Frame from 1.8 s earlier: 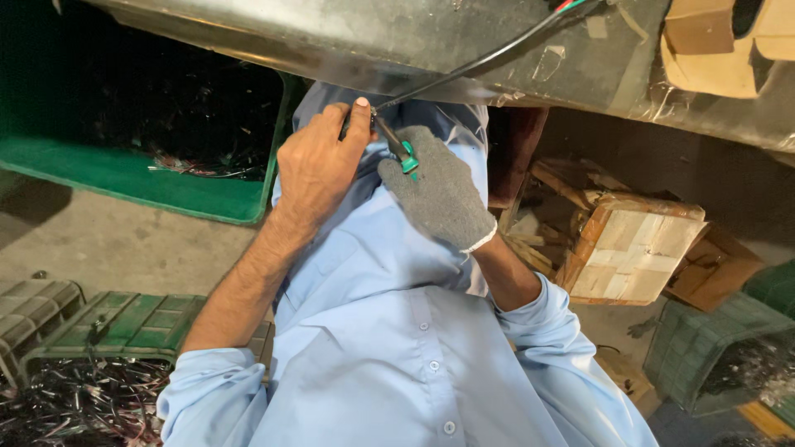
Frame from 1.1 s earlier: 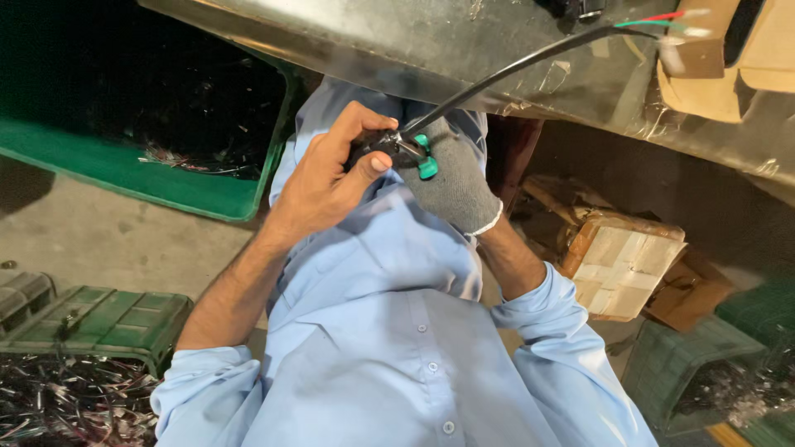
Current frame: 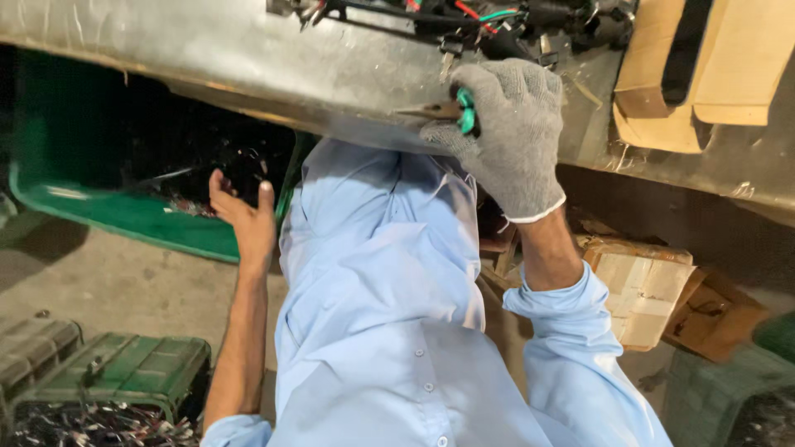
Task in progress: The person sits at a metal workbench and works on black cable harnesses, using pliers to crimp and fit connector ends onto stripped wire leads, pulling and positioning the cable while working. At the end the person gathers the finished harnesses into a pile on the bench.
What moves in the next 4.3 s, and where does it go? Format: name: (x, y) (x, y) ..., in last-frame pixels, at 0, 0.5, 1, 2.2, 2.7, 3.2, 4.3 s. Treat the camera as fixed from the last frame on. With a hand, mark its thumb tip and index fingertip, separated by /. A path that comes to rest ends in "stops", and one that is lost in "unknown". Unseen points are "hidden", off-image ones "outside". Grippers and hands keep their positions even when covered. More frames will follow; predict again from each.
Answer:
black cable harness with switch: (464, 66) outside (443, 193) (502, 154) (524, 200) (529, 181) (449, 108)
left hand: (269, 163)/(212, 141) (454, 19)/outside (418, 206)/(397, 169) (407, 223)/(408, 197) (406, 218)/(403, 194) (410, 216)/(419, 197) (383, 175)/(389, 161)
right hand: (436, 134)/(455, 86) (500, 114)/(557, 77) (473, 205)/(466, 187) (440, 189)/(438, 178) (431, 212)/(435, 197) (422, 216)/(430, 195) (428, 172)/(458, 130)

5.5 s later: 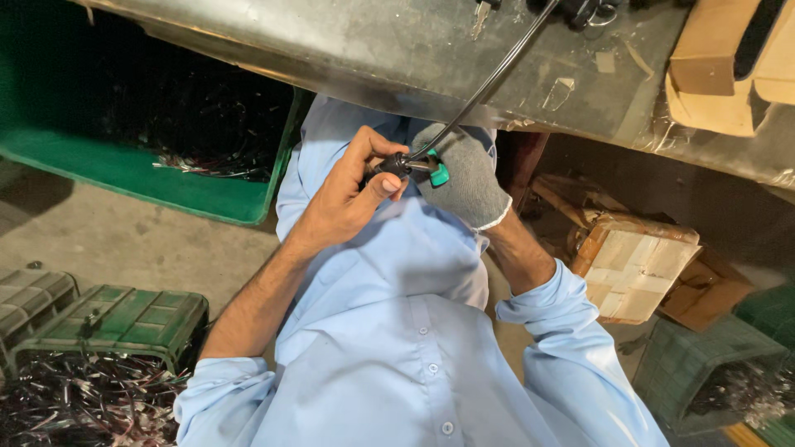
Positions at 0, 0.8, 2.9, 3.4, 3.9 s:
green-handled needle-nose pliers: (435, 169) (430, 175) (510, 52) (517, 54) (521, 54)
black cable harness with switch: (491, 79) (459, 79) hidden hidden hidden
left hand: (401, 178)/(398, 157) (405, 164)/(389, 124) unknown
right hand: (418, 168)/(418, 150) (406, 182)/(422, 168) (462, 64)/(506, 14) (464, 63)/(508, 11) (469, 64)/(512, 5)

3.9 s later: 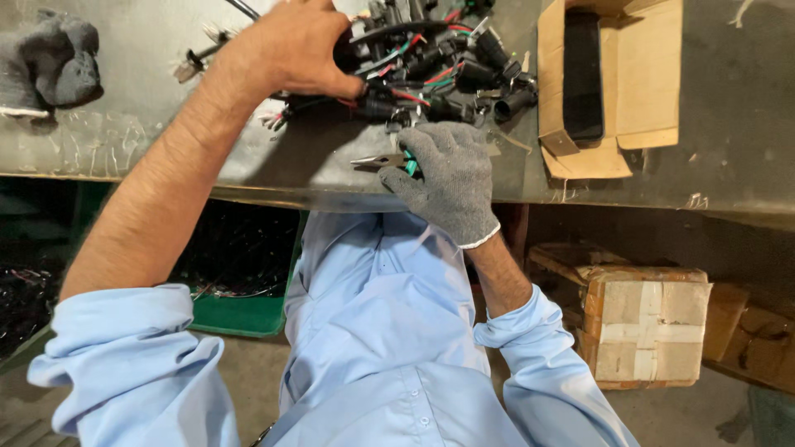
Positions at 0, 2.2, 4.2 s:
bunch of black cable harnesses: (397, 60) hidden (345, 60)
right hand: (389, 174)/(400, 136) (377, 176)/(389, 122) (395, 168)/(410, 135)

